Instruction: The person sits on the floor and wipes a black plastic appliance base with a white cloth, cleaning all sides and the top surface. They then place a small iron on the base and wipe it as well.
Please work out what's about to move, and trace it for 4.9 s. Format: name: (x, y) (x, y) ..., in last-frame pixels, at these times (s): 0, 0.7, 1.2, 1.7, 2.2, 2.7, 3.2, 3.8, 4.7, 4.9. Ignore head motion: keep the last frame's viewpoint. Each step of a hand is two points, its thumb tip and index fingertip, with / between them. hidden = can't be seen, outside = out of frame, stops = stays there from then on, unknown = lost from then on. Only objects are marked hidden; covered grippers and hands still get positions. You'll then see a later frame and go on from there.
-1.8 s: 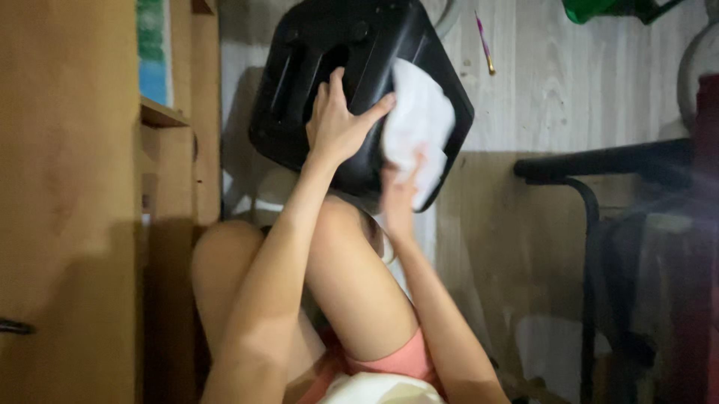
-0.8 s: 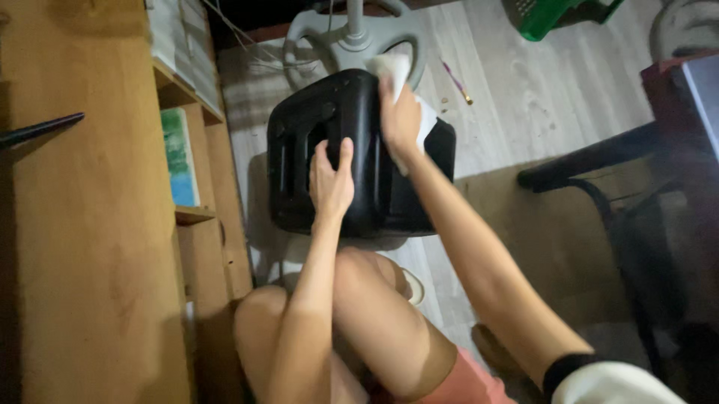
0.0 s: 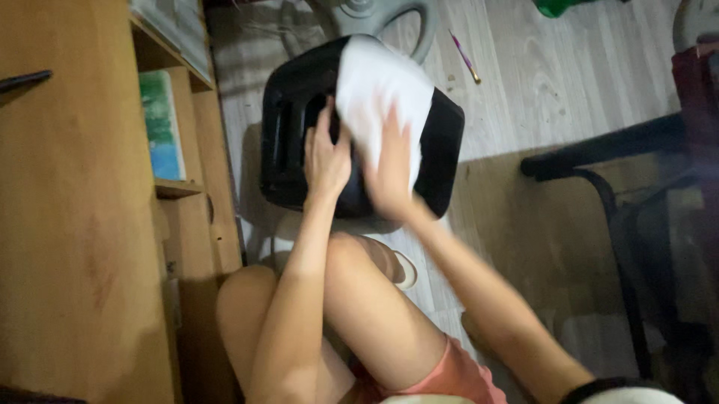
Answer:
black plastic speaker: (359, 129) (367, 123) (354, 112) (410, 129) (430, 138) (440, 132) (420, 150) (412, 176) (363, 140) (365, 143)
white wiping cloth: (384, 101) (471, 167) (469, 107) (477, 221) (544, 144) (533, 165) (448, 252) (478, 252) (390, 94) (400, 72)
left hand: (350, 116)/(327, 91) (387, 137)/(338, 90) (378, 130)/(327, 85) (438, 167)/(411, 101) (458, 196)/(448, 133) (414, 200)/(441, 160) (506, 144)/(455, 142) (421, 130)/(390, 163) (322, 96)/(320, 128) (323, 101)/(319, 130)
right hand: (365, 142)/(377, 106) (471, 149)/(465, 153) (463, 100)/(460, 108) (497, 193)/(475, 188) (547, 138)/(530, 137) (519, 160)/(514, 155) (468, 227)/(446, 225) (483, 240)/(472, 231) (402, 148)/(393, 113) (390, 71)/(397, 96)

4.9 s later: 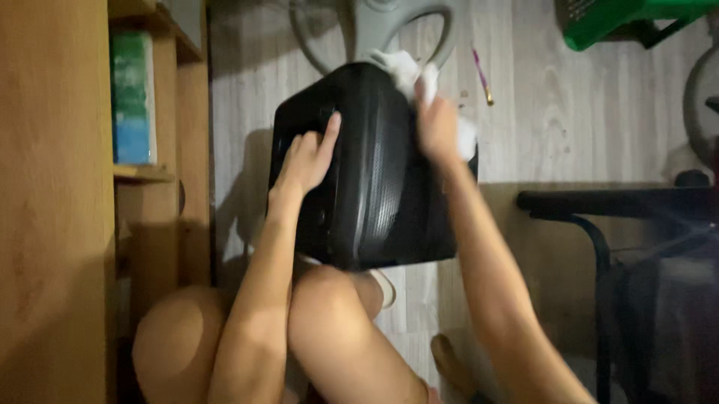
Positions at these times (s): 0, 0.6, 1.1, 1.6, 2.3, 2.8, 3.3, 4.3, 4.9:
white wiping cloth: (425, 95) (399, 102) (468, 111) (406, 102) (478, 179) (409, 232) (486, 211) (484, 251) (490, 225)
left hand: (332, 116)/(322, 142) (334, 112)/(327, 150) (321, 118)/(318, 155) (319, 118)/(317, 158) (312, 117)/(312, 150) (319, 123)/(316, 159) (307, 123)/(306, 150) (306, 121)/(301, 140) (304, 119)/(299, 132)
right hand: (414, 94)/(416, 120) (374, 139)/(382, 101) (465, 119)/(467, 130) (393, 134)/(409, 121) (469, 198)/(475, 195) (368, 271)/(383, 248) (498, 207)/(494, 209) (474, 253)/(466, 231) (502, 218)/(509, 206)

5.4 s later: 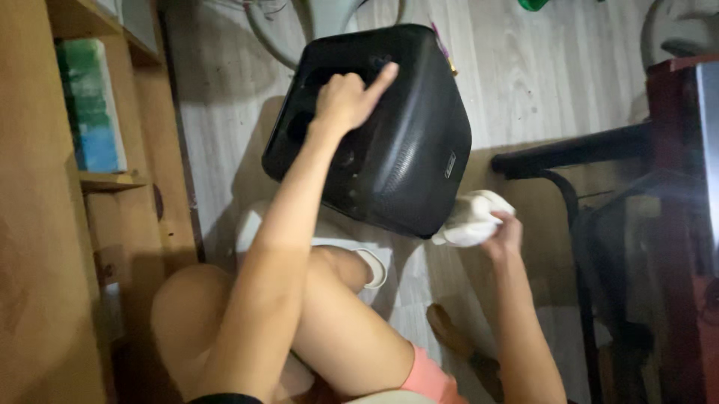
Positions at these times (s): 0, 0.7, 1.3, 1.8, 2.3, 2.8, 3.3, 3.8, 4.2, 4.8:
black plastic speaker: (371, 129) (438, 151) (408, 142) (379, 145) (386, 170) (337, 152) (310, 139) (300, 137) (309, 128) (318, 126)
white wiping cloth: (474, 219) (543, 225) (495, 199) (466, 226) (413, 276) (467, 194) (401, 87) (397, 56) (389, 74) (417, 112)
left hand: (392, 72)/(360, 107) (525, 151)/(474, 150) (466, 178)/(427, 155) (471, 180)/(415, 136) (445, 244)/(424, 179) (364, 152)/(312, 87) (315, 104)/(295, 76) (348, 126)/(305, 74) (347, 120)/(308, 71) (353, 120)/(315, 74)
right hand: (495, 210)/(484, 198) (598, 228)/(572, 201) (507, 164)/(498, 160) (460, 220)/(462, 202) (446, 264)/(419, 249) (452, 196)/(439, 184) (376, 57)/(383, 40) (400, 82)/(393, 78) (386, 95)/(388, 89) (396, 147)/(402, 137)

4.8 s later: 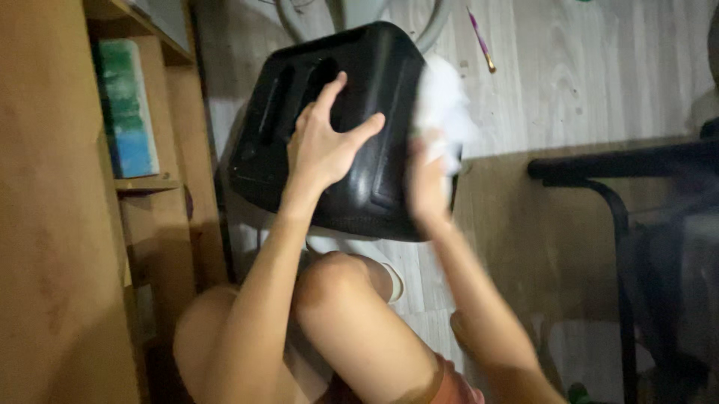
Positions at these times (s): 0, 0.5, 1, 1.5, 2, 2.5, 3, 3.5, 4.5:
black plastic speaker: (343, 132) (353, 143) (356, 136) (352, 133) (348, 135) (323, 113) (324, 122) (321, 138) (400, 217)
white wiping cloth: (444, 112) (460, 184) (460, 176) (467, 196) (453, 168) (451, 105) (451, 150) (453, 104) (554, 284)
left hand: (379, 126)/(339, 76) (377, 128)/(336, 81) (364, 117)/(326, 74) (365, 109)/(321, 70) (358, 116)/(313, 74) (355, 112)/(311, 73) (370, 113)/(324, 62) (368, 126)/(325, 69) (484, 204)/(481, 169)
right hand: (421, 150)/(427, 137) (436, 184)/(429, 181) (458, 195)/(451, 192) (449, 198)/(454, 194) (447, 186)/(438, 182) (446, 77)/(440, 87) (430, 175)/(425, 170) (456, 81)/(446, 70) (655, 302)/(604, 263)

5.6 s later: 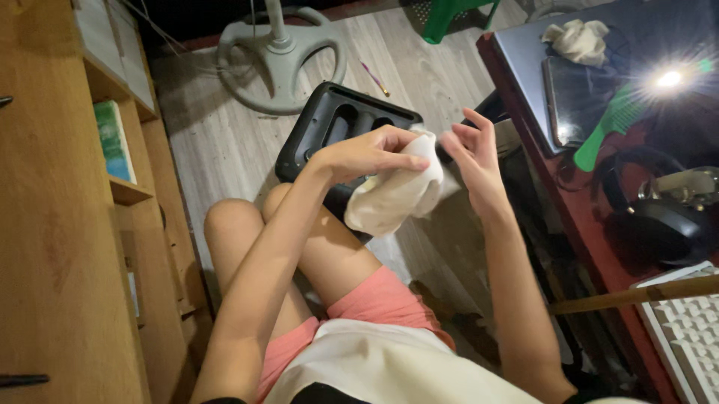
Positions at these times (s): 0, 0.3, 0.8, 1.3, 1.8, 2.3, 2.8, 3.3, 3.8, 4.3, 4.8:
black plastic speaker: (337, 146) (337, 146) (337, 146) (337, 146) (321, 152) (310, 156) (352, 177) (423, 190) (480, 187) (490, 174) (493, 189)
white wiping cloth: (395, 189) (403, 181) (415, 171) (579, 98) stops
left hand: (422, 167)/(430, 169) (441, 142)/(445, 143) (466, 110)/(466, 114) (346, 103)/(340, 102) (237, 147)/(247, 146) (171, 176)/(177, 169) (226, 134)/(222, 156) (418, 215)/(372, 192) (429, 205)/(415, 160) (465, 208)/(472, 180) (476, 191)/(470, 182)
right hand: (450, 138)/(458, 113) (445, 175)/(432, 163) (447, 179)/(458, 148) (616, 71)/(649, 42) (362, 136)/(366, 125) (354, 145)/(360, 147) (408, 171)/(423, 170) (448, 187)/(458, 196) (463, 231)/(477, 219) (577, 228)/(582, 221) outside

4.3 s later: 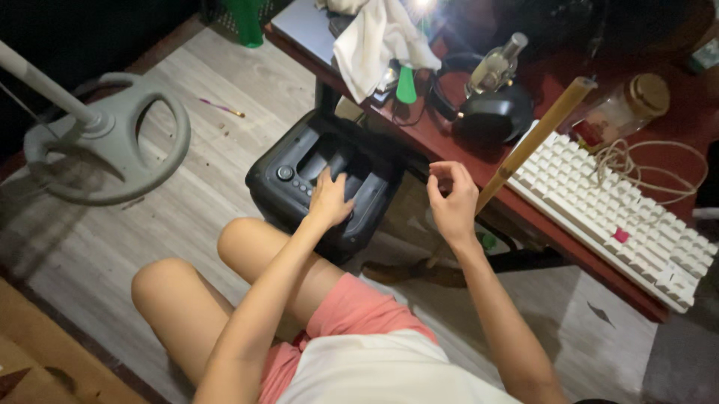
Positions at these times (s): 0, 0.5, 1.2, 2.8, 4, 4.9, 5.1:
black plastic speaker: (324, 182) (329, 200) (325, 187) (291, 198) (287, 202) (272, 220) (272, 216)
wooden-handled broom: (503, 174) (503, 174) (552, 205) (669, 284) hidden hidden hidden
small black clothes iron: (584, 25) (584, 25) (584, 25) (581, 5) (456, 98) (263, 205) (269, 207)
left hand: (352, 201)/(344, 173) (350, 183)/(341, 177) (341, 196)/(324, 178) (295, 208)/(284, 181) (291, 213)/(280, 184) (242, 196)/(237, 195) (243, 188)/(242, 193)
right hand: (433, 178)/(433, 170) (519, 92)/(534, 77) (529, 189)/(545, 196) (555, 36)/(576, 38) (536, 42)/(557, 22) (265, 163)/(274, 167) (258, 167)/(266, 170)

